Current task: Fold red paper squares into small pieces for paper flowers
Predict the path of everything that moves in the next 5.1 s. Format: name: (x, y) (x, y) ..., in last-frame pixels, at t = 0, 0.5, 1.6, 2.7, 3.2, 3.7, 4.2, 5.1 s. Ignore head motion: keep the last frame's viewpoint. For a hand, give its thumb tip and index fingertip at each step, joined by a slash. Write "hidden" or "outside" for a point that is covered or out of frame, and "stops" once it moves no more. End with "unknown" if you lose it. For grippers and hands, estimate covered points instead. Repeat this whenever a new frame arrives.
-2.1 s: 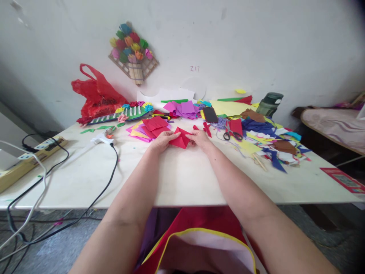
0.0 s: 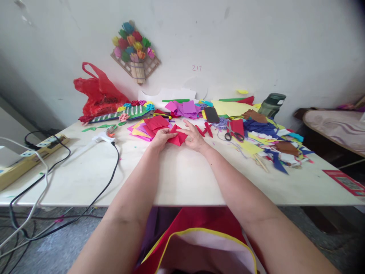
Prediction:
right hand: (187, 140)/(177, 131) (180, 142)/(174, 143) (178, 139)/(180, 141) (179, 138)/(183, 140) (187, 132)/(187, 129) (184, 137)/(183, 136) (184, 136)/(186, 136) (183, 136)/(186, 136)

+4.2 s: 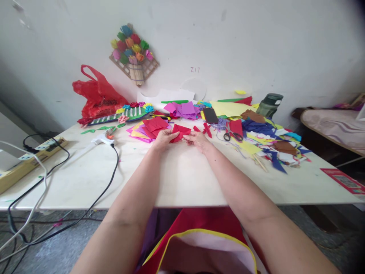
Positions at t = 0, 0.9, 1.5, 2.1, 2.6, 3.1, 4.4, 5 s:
left hand: (180, 133)/(180, 134) (183, 137)/(182, 137) (182, 138)/(182, 137) (184, 141)/(182, 136) (179, 134)/(176, 132) stops
right hand: (183, 137)/(185, 137) (183, 137)/(186, 137) (184, 135)/(186, 139) (184, 135)/(186, 138) (187, 132)/(188, 133) (188, 130)/(189, 132) (188, 129)/(188, 129) (186, 129)/(185, 137)

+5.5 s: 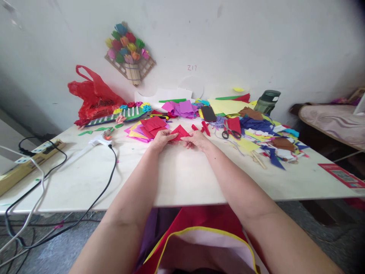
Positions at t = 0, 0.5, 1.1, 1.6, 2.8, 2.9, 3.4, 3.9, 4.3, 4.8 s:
left hand: (178, 135)/(175, 136) (179, 135)/(177, 137) (180, 137)/(177, 137) (178, 137)/(176, 136) (174, 135)/(176, 133) (174, 133)/(176, 133) (176, 136)/(177, 133) (177, 137)/(179, 133) (171, 126)/(173, 131) (178, 133)/(178, 136)
right hand: (180, 138)/(184, 140) (182, 135)/(185, 138) (180, 136)/(185, 138) (181, 136)/(184, 137) (185, 132)/(182, 135) (182, 134)/(182, 136) (188, 125)/(183, 133) (180, 136)/(184, 141) (181, 134)/(184, 138) (185, 127)/(181, 138)

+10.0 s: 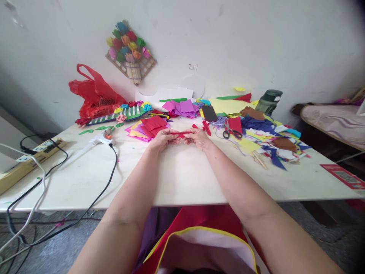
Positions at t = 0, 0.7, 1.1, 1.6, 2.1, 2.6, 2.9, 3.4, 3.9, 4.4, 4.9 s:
left hand: (178, 136)/(178, 133) (176, 136)/(176, 133) (173, 133)/(177, 133) (176, 136)/(177, 132) (181, 134)/(177, 140) (176, 136)/(170, 140) (170, 129)/(168, 136) (180, 137)/(174, 141) (181, 138)/(176, 142) stops
right hand: (184, 135)/(183, 133) (186, 136)/(183, 133) (188, 133)/(185, 133) (183, 134)/(184, 134) (181, 137)/(181, 135) (183, 136)/(182, 133) (184, 136)/(182, 132) (187, 127)/(184, 135) (181, 134)/(187, 139) stops

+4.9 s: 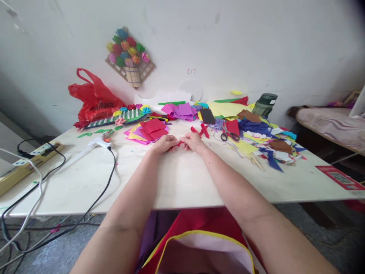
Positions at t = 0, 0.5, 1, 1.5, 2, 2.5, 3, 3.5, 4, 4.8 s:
folded red paper square: (180, 144) (180, 141) (179, 142) (179, 137) (177, 137) (177, 137) (176, 138) (175, 138) (184, 129) (189, 133)
left hand: (181, 141)/(176, 145) (179, 138)/(173, 143) (178, 139)/(173, 142) (173, 133)/(170, 138) (171, 130)/(168, 136) (174, 132)/(171, 135) (174, 133)/(169, 136) (170, 131)/(168, 134) (170, 130)/(170, 134) (162, 135)/(160, 134)
right hand: (178, 138)/(183, 143) (181, 135)/(184, 140) (179, 139)/(182, 143) (183, 134)/(185, 139) (181, 135)/(185, 140) (182, 137)/(184, 139) (179, 139)/(183, 143) (180, 141)/(179, 140) (186, 137)/(183, 130) (189, 139)/(187, 136)

